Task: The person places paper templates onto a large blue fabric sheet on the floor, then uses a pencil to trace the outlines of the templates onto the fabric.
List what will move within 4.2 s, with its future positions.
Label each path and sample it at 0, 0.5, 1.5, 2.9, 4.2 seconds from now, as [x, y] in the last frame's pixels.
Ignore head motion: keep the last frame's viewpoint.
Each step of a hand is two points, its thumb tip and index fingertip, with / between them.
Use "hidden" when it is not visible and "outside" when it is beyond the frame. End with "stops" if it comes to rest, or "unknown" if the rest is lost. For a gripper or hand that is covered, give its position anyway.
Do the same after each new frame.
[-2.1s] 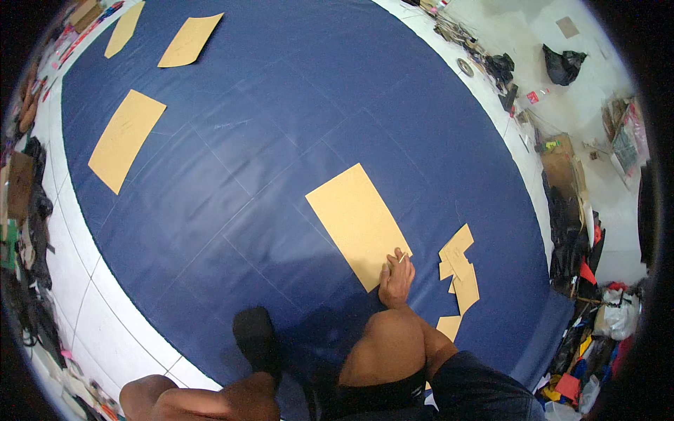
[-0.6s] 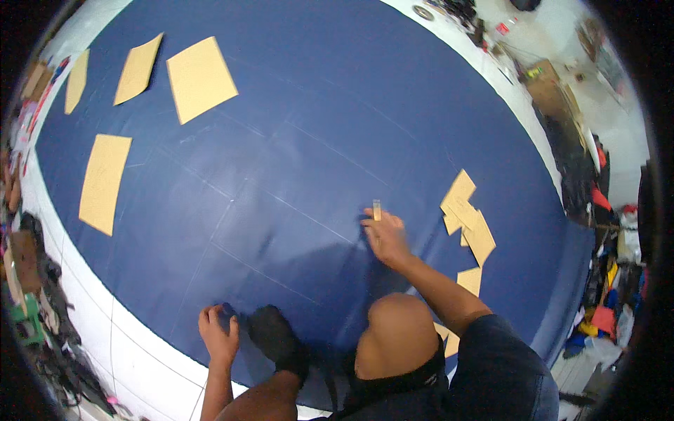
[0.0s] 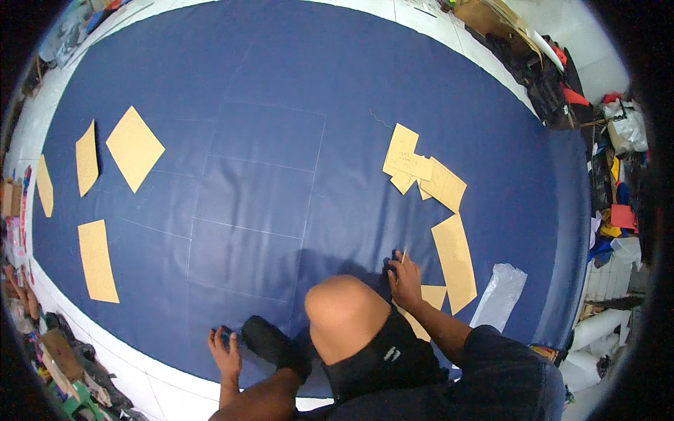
pencil: [403, 257] [411, 284] [409, 276] [367, 224] [373, 213]
right hand: [392, 273]/[393, 262] [398, 301]/[400, 285] [391, 295]/[398, 279] [359, 240]/[357, 226] [364, 232]/[363, 220]

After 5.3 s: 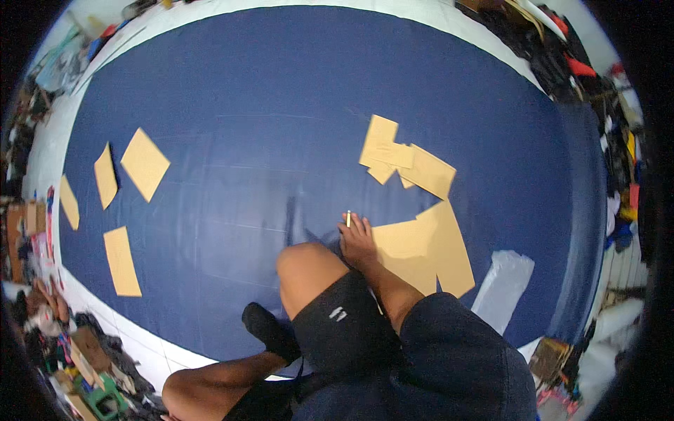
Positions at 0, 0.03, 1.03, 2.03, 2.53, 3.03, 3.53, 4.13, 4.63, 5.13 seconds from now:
large yellow rectangular paper template: [405, 256] [405, 256] [405, 256] [405, 256] [405, 256] [390, 269] [333, 226] [298, 200] [287, 194] [287, 194]
pile of small yellow paper templates: [401, 159] [401, 159] [401, 159] [401, 159] [401, 159] [401, 159] [401, 159] [401, 159] [405, 158] [457, 167]
pencil: [349, 219] [349, 218] hidden hidden [443, 274] [429, 280] hidden hidden hidden hidden
left hand: [161, 418]/[167, 409] [158, 416]/[163, 405] [138, 372]/[130, 372] [141, 374]/[152, 364] [136, 368]/[140, 362] [138, 369]/[145, 360] [146, 372]/[158, 362] [149, 385]/[161, 370] [147, 388]/[152, 377] [148, 376]/[151, 369]
right hand: [343, 237]/[342, 224] [343, 237]/[342, 223] [410, 290]/[434, 282] [438, 282]/[446, 263] [428, 289]/[435, 275] [399, 294]/[421, 281] [352, 253]/[366, 232] [313, 244]/[313, 224] [363, 170]/[369, 156] [425, 239]/[437, 228]

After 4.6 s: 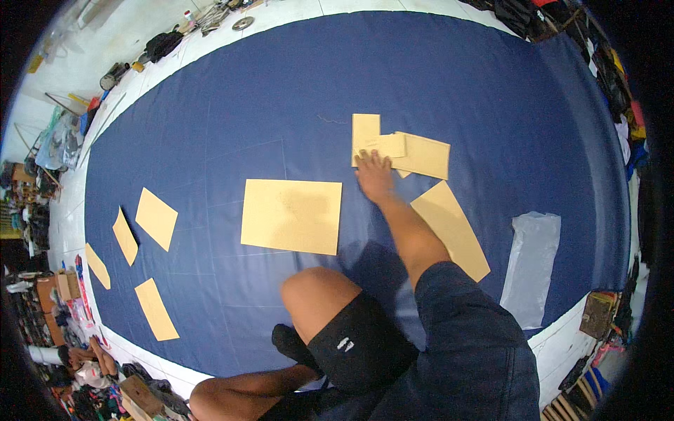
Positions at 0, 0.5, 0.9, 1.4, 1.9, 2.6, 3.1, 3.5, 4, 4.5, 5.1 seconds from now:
large yellow rectangular paper template: [292, 216] [292, 216] [292, 216] [293, 214] [285, 210] [285, 210] [285, 210] [285, 210] [284, 211] [252, 160] [250, 130]
long yellow paper template: [454, 227] [450, 229] [470, 192] [483, 171] [483, 171] [483, 171] [483, 171] [483, 171] hidden hidden hidden
pile of small yellow paper templates: [394, 147] [451, 140] [451, 140] [451, 140] [451, 140] [451, 140] [451, 140] [451, 140] hidden hidden hidden
pencil: hidden hidden [464, 191] [425, 195] [379, 199] [388, 138] [328, 136] [403, 59] [344, 79] [291, 104] hidden
left hand: [187, 416]/[194, 407] [185, 405]/[191, 399] [177, 399]/[185, 394] [184, 399]/[186, 395] [185, 344]/[192, 343] [275, 246]/[252, 247] [283, 258]/[261, 259] [284, 260]/[261, 261] [285, 265]/[259, 266] [280, 267]/[252, 264] [250, 169]/[227, 171]
right hand: [358, 172]/[359, 156] [438, 224]/[448, 209] [458, 205]/[462, 191] [338, 243]/[334, 226] [372, 225]/[377, 205] [389, 156]/[385, 149] [322, 143]/[326, 155] [404, 72]/[402, 69] [317, 178]/[309, 172] [286, 140]/[275, 135] [279, 104]/[266, 100]

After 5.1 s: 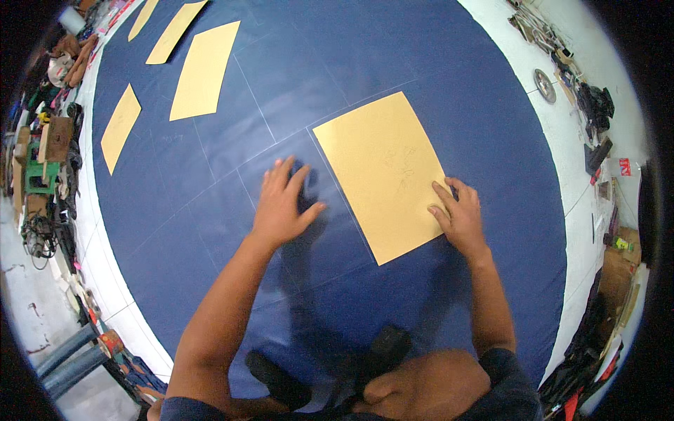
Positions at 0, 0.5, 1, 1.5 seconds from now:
left hand: [319, 207]/[305, 167] [341, 187]/[313, 136] stops
right hand: [433, 209]/[437, 185] [429, 206]/[436, 180] [431, 207]/[443, 181] [432, 222]/[453, 197]

